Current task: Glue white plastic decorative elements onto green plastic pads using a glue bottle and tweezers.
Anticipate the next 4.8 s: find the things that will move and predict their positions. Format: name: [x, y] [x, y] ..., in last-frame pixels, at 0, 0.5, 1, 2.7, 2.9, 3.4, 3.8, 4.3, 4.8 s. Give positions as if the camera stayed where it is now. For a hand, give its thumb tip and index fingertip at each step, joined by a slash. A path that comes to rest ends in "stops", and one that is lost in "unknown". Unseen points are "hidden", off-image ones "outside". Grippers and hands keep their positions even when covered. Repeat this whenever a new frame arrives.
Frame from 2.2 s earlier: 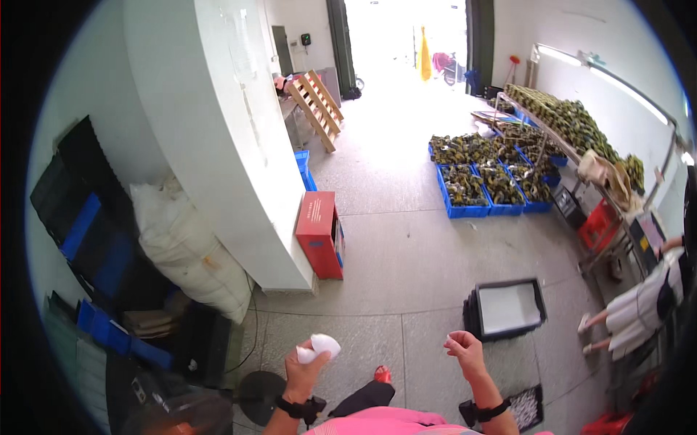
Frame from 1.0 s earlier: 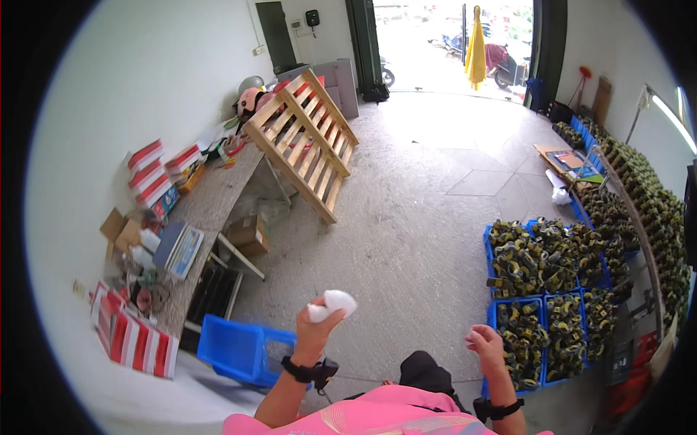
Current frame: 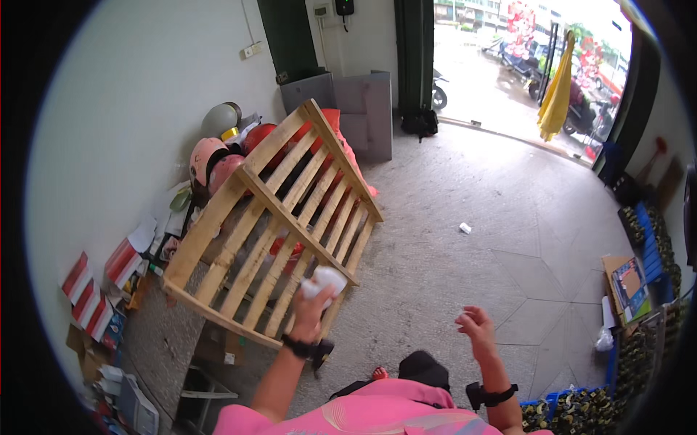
crumpled white tissue: [326, 282] [360, 132] [335, 106] hidden hidden hidden hidden hidden hidden
left hand: [331, 288]/[325, 278] [364, 131]/[360, 132] [338, 103]/[336, 106] [448, 229]/[452, 226] [463, 256]/[462, 259] [464, 327]/[458, 323] [460, 396]/[456, 393] outside outside
right hand: [462, 317]/[463, 310] [446, 169]/[446, 169] [396, 125]/[395, 127] [377, 170]/[381, 172] [379, 235]/[375, 244] [340, 336]/[345, 332] unknown

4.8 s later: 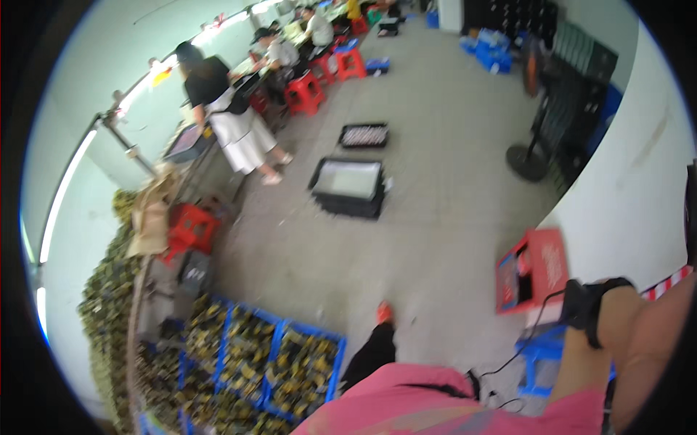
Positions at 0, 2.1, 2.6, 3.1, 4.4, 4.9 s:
left hand: [343, 401]/[343, 402] [385, 81]/[384, 84] [380, 57]/[381, 59] [385, 48]/[386, 50] [370, 41]/[371, 42] [355, 32]/[355, 33]

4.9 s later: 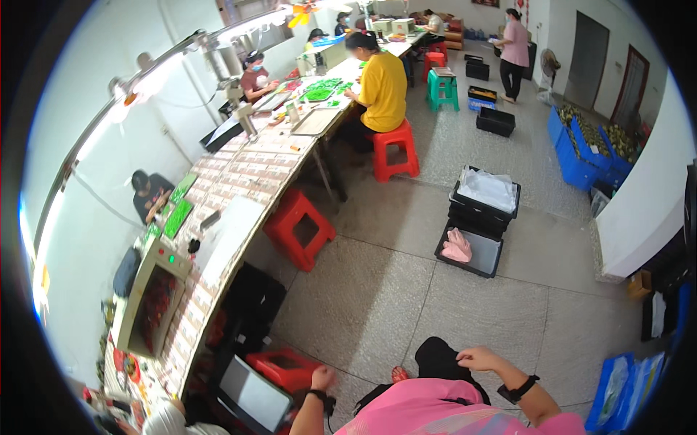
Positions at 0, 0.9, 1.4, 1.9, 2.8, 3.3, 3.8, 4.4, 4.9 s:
left hand: [333, 371]/[335, 374] [347, 274]/[350, 278] [337, 177]/[339, 178] [364, 183]/[365, 187] [404, 157]/[404, 161] [436, 133]/[438, 137] [438, 121]/[439, 124] [437, 99]/[437, 102] [438, 90]/[440, 95]
right hand: [458, 365]/[456, 360] [418, 197]/[418, 200] [418, 153]/[419, 155] [420, 122]/[420, 124] [440, 102]/[440, 104] [446, 88]/[445, 90] [421, 77]/[420, 79] [398, 73]/[397, 75] [399, 80]/[399, 82]

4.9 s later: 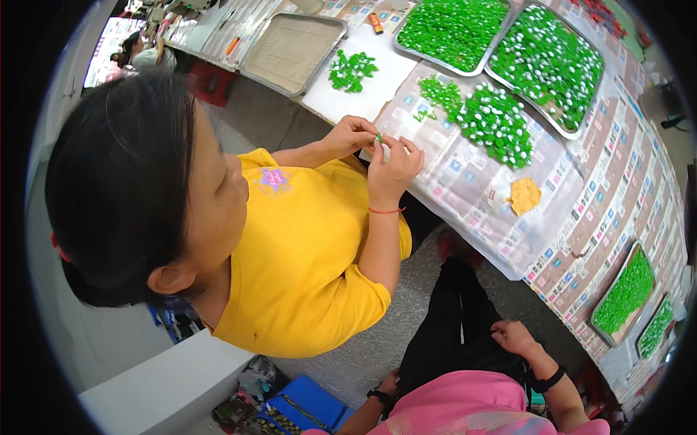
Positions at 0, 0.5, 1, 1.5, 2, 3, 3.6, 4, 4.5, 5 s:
left hand: [407, 374]/[408, 367] [413, 375]/[416, 369] [410, 374]/[414, 369] [411, 374]/[413, 368] [408, 372]/[412, 366] [401, 364]/[408, 361] [396, 352]/[402, 350] [393, 342]/[401, 342] [399, 349]/[407, 346] [401, 352]/[409, 350]

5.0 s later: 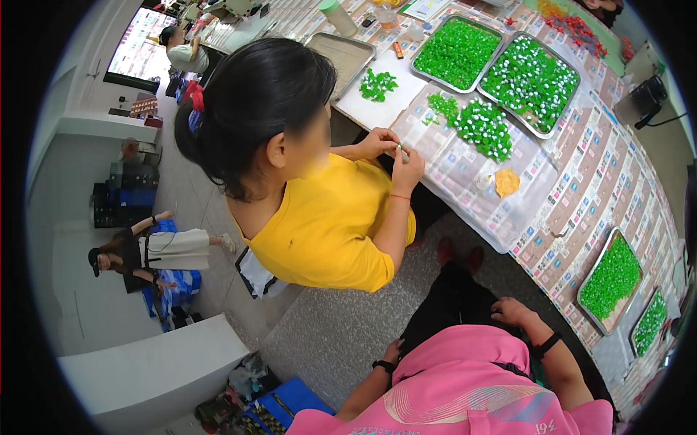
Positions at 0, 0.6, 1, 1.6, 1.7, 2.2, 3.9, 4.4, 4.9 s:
small white glue bottle: hidden hidden hidden [631, 362] [631, 362] [631, 362] [616, 374] [605, 396] [589, 420]
small yellow and black utility knife: hidden hidden hidden [628, 374] [628, 374] [628, 374] [625, 367] [627, 382] [607, 414]
left hand: [400, 339]/[407, 338] [398, 325]/[403, 326] [382, 315]/[384, 315] [420, 286]/[421, 286] [439, 288]/[440, 288] [557, 351]/[558, 348] [610, 373]/[616, 366] [603, 391]/[602, 390] [587, 416]/[586, 413]
right hand: [492, 318]/[493, 312] [491, 326]/[492, 319] [474, 336]/[477, 329] [499, 369]/[502, 364] [505, 374]/[508, 370] [539, 399]/[540, 396] [618, 370]/[621, 367] [620, 382]/[620, 380] [605, 407]/[600, 407]

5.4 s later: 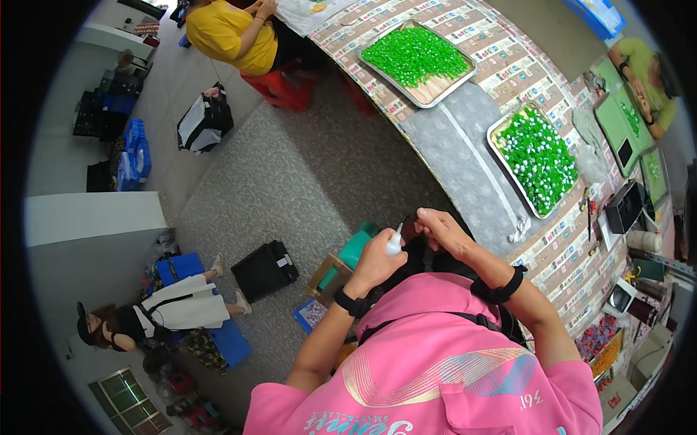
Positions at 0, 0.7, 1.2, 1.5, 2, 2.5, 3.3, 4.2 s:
small white glue bottle: [394, 243] [384, 251] [381, 252] [383, 251] [386, 254] [386, 256] [380, 250] [402, 254]
small yellow and black utility knife: [413, 221] [404, 226] [395, 225] [396, 223] [400, 225] [401, 227] hidden hidden
left hand: [404, 254]/[399, 245] [392, 260]/[387, 251] [391, 260]/[385, 251] [392, 260]/[386, 251] [395, 264]/[389, 255] [395, 265]/[388, 257] [390, 258]/[383, 250] [403, 264]/[399, 259]
right hand: [418, 212]/[420, 232] [403, 218]/[405, 237] [396, 216]/[400, 236] [396, 214]/[400, 234] [400, 216]/[404, 236] [402, 217]/[405, 237] [442, 210]/[447, 233] [449, 222]/[449, 243]

